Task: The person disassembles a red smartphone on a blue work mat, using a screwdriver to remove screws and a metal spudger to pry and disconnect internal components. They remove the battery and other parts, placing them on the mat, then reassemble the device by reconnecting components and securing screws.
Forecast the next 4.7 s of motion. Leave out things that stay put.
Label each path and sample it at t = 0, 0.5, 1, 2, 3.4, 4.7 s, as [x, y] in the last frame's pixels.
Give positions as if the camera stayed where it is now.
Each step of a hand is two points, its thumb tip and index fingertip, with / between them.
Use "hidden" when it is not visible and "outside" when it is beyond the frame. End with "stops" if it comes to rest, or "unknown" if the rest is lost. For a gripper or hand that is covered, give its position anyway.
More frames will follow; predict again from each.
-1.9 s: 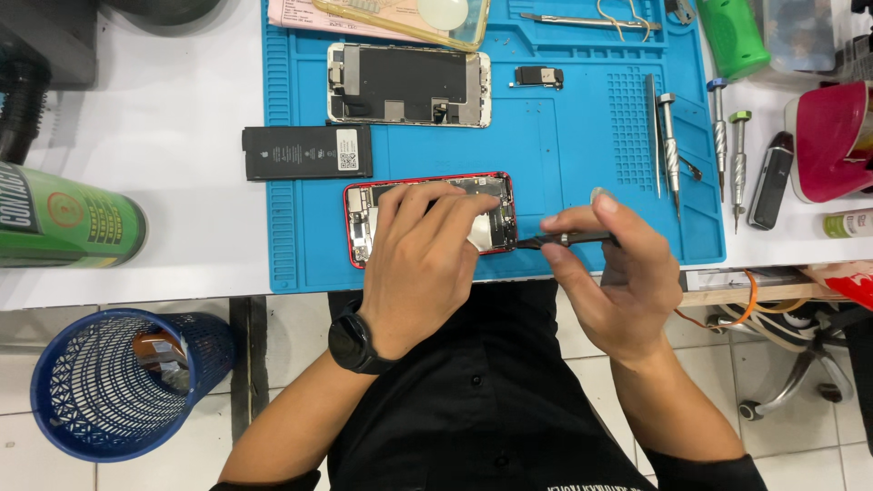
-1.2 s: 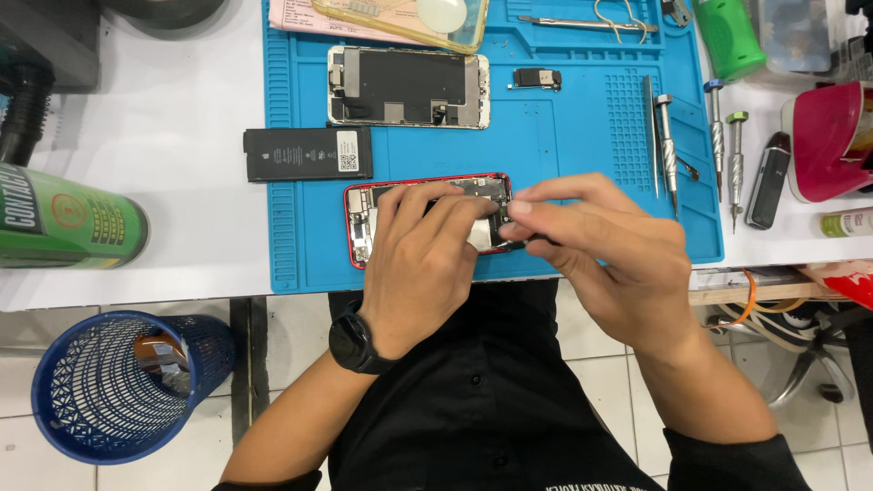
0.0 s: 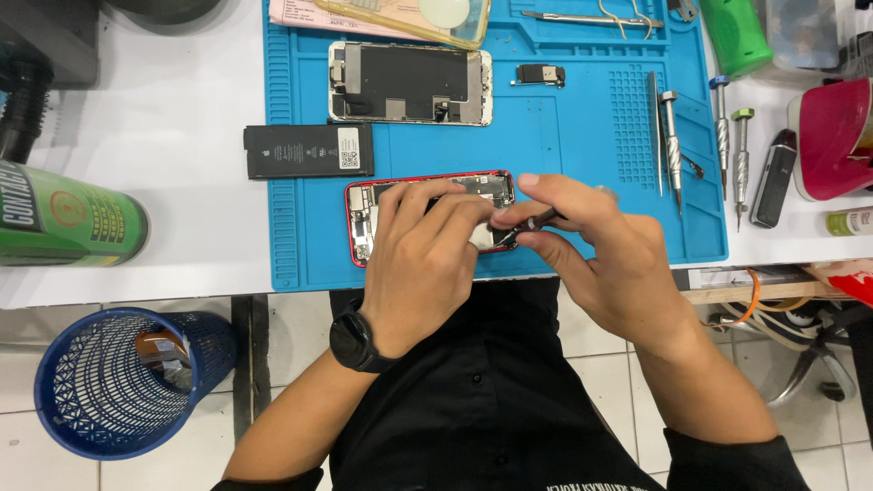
black-capped precision screwdriver: [532, 224] [507, 228] [581, 174] [628, 154] stops
blue-capped precision screwdriver: [722, 136] [722, 136] [722, 136] [722, 136] [632, 142] [594, 202]
left hand: [451, 228]/[486, 212] [453, 234]/[491, 200] [446, 230]/[488, 203] [445, 228]/[488, 213] [460, 229]/[485, 217] [495, 224]/[483, 229]
right hand: [520, 237]/[528, 186] [521, 249]/[517, 213] [561, 210]/[640, 83] [736, 150]/[748, 138] [608, 145]/[684, 93] [568, 207]/[640, 157]

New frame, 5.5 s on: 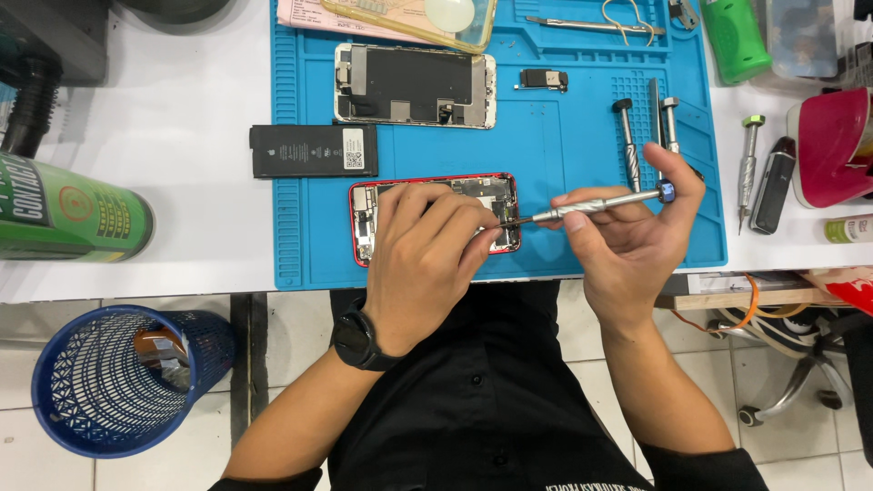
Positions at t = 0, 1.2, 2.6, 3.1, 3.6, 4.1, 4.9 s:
blue-capped precision screwdriver: [595, 206] [574, 177] [526, 174] [529, 178] [525, 177] [520, 174] [596, 152]
right hand: [569, 210]/[643, 158] [540, 182]/[626, 133] [541, 162]/[539, 126] [532, 159]/[546, 131] [530, 157]/[546, 124] [511, 184]/[527, 128] [565, 171]/[650, 87]

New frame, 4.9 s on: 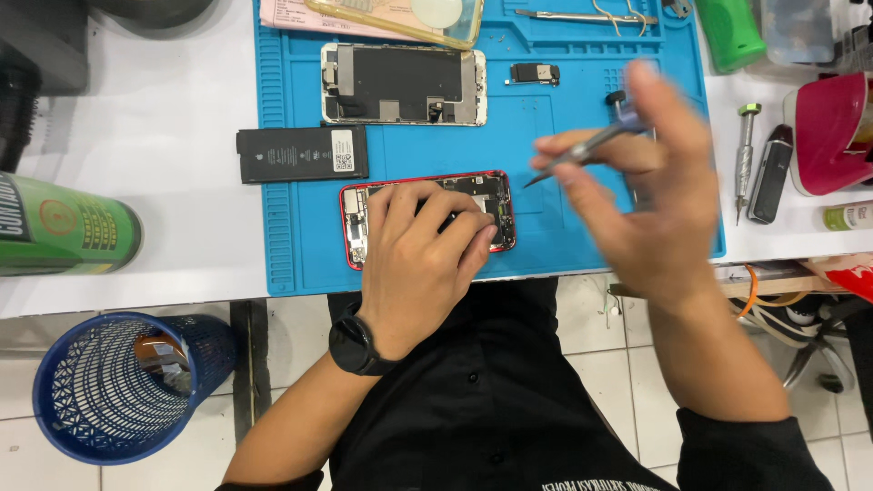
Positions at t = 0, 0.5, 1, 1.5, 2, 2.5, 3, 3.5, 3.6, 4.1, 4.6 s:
blue-capped precision screwdriver: [584, 150] [741, 143] [723, 154] stops
small black phone speaker module: [535, 74] [535, 74] [535, 74] [535, 74] [544, 70] [543, 73] [519, 109] [511, 121] [511, 123] [492, 173] [490, 187]
left hand: [489, 221]/[478, 226] [487, 221]/[478, 228] [491, 221]/[483, 226] [489, 227]/[487, 230] [482, 108]/[488, 94] [482, 88]/[490, 61] [482, 95]/[497, 66] [491, 131]/[491, 103] [492, 134]/[494, 107] [472, 177]/[463, 168] [476, 199]/[469, 178]
right hand: [557, 166]/[641, 79] [734, 139]/[751, 124] [720, 138]/[737, 125] [575, 82]/[568, 73] [560, 87]/[569, 70] [563, 91]/[570, 82] [535, 111]/[549, 101] [528, 119]/[537, 111] [526, 121]/[535, 116] [529, 111]/[535, 117] [531, 109]/[534, 113]

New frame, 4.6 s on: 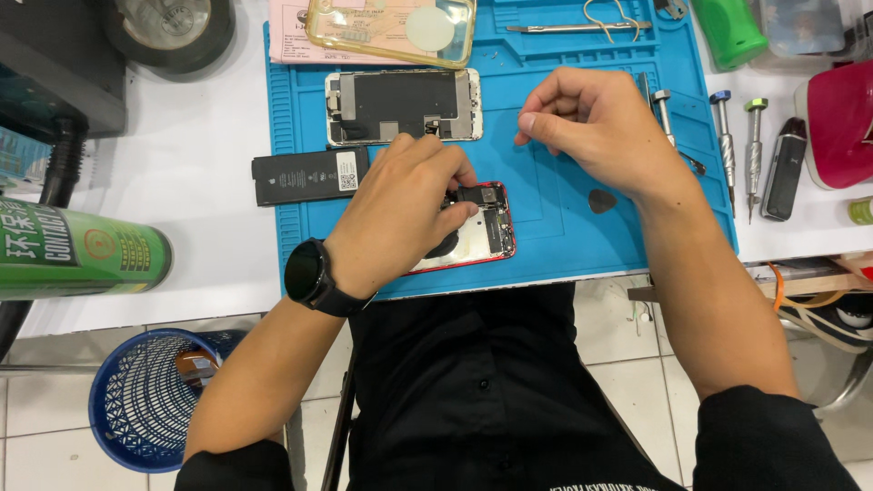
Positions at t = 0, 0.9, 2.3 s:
right hand: [522, 120]/[525, 123] [521, 118]/[527, 124] [542, 328]/[524, 315]

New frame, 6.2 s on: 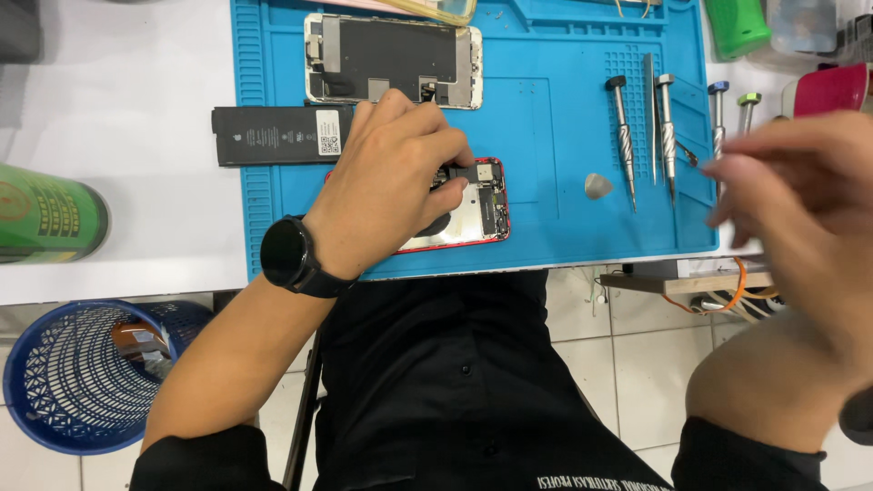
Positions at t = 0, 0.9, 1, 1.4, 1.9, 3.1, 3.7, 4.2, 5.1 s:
black-capped precision screwdriver: [625, 140] [708, 141] [691, 168] [655, 168] [647, 177] [636, 184] [601, 177] [604, 172] [594, 167]
left hand: [465, 180]/[463, 173] [466, 176]/[461, 174] [467, 177]/[461, 173] [465, 177]/[458, 171] [460, 251]/[443, 191] stops
right hand: [693, 143]/[697, 132] [694, 152]/[706, 133] [687, 171]/[699, 147] [629, 177]/[644, 152] [625, 174]/[632, 165] [601, 180]/[650, 151] [564, 175]/[662, 124] [572, 168]/[588, 165] [566, 156]/[557, 163]

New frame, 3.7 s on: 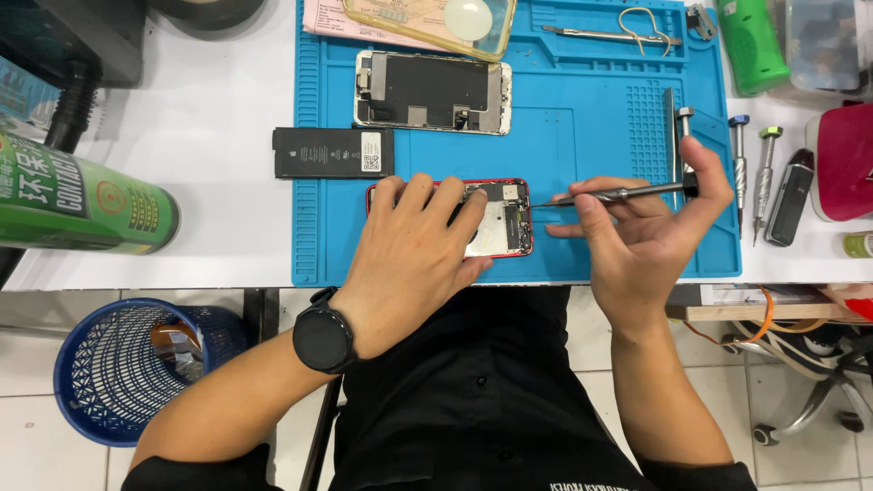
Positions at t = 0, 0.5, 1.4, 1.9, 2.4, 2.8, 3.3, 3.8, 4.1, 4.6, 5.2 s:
right hand: [583, 194]/[674, 149] [591, 188]/[607, 186] [586, 177]/[578, 184] [586, 179]/[577, 185] stops

